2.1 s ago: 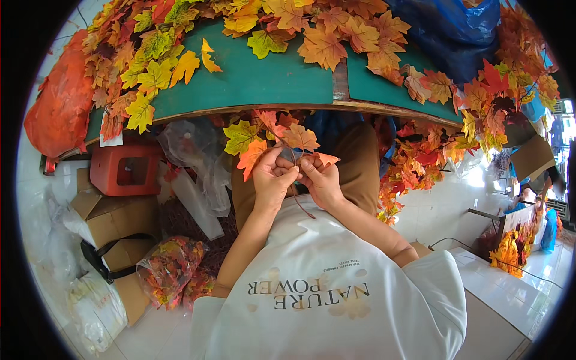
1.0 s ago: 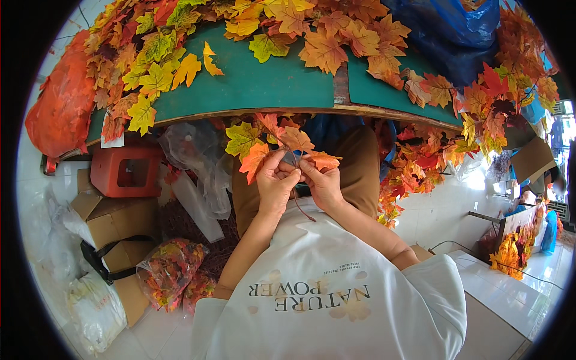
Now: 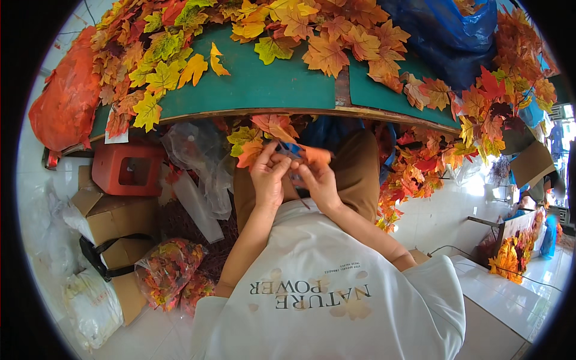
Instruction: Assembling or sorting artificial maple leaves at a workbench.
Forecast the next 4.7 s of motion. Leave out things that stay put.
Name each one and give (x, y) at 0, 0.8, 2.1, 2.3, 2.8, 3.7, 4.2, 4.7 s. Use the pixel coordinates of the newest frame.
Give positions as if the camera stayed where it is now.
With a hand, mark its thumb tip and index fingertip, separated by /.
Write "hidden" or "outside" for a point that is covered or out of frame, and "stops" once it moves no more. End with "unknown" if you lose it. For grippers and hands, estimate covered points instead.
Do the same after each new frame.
artificial maple leaf garland with brown stem: (281, 146) (255, 144) (265, 149) (271, 148) (264, 149) (268, 153) stops
red maple leaf: hidden hidden hidden hidden outside (223, 68) stops
dark maroon maple leaf: hidden hidden hidden hidden outside (194, 52) stops
bunch of orange maple leaves: (340, 40) (340, 40) (340, 40) (340, 40) (340, 40) (340, 40) outside (300, 30)
yellow maple leaf: hidden (287, 5) (287, 5) (287, 5) (287, 5) (287, 5) outside outside
left hand: (288, 158)/(277, 140) (274, 160)/(278, 158) (259, 178)/(263, 173) (265, 176)/(270, 172) (258, 178)/(263, 173) (265, 179)/(271, 175) stops
right hand: (301, 166)/(300, 155) (299, 175)/(299, 153) (355, 59)/(345, 38) outside outside (296, 37)/(290, 14) outside (302, 15)/(313, 7)

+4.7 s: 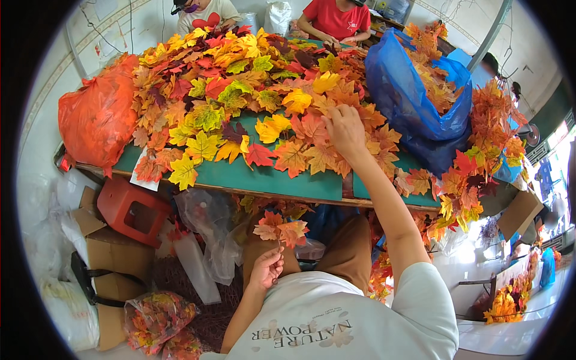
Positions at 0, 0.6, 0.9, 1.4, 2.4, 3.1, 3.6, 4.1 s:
artificial maple leaf garland with brown stem: (280, 229) (286, 225) (289, 221) (287, 222) (280, 154) (284, 190) (290, 194) (306, 195)
bunch of orange maple leaves: (320, 133) (314, 139) (321, 136) (325, 118) (344, 138) (328, 148) stops
left hand: (278, 254)/(282, 249) (284, 248)/(288, 245) (288, 243)/(289, 238) (286, 245)/(289, 237) (296, 146)/(295, 138) (298, 214)/(287, 190) (304, 217)/(295, 193) (312, 213)/(310, 206)
right hand: (321, 121)/(330, 114) (323, 128)/(322, 132) (327, 128)/(330, 136) (334, 111)/(335, 115) (374, 146)/(371, 147) (306, 202)/(306, 197) (309, 209)/(311, 201) (328, 220)/(329, 212)

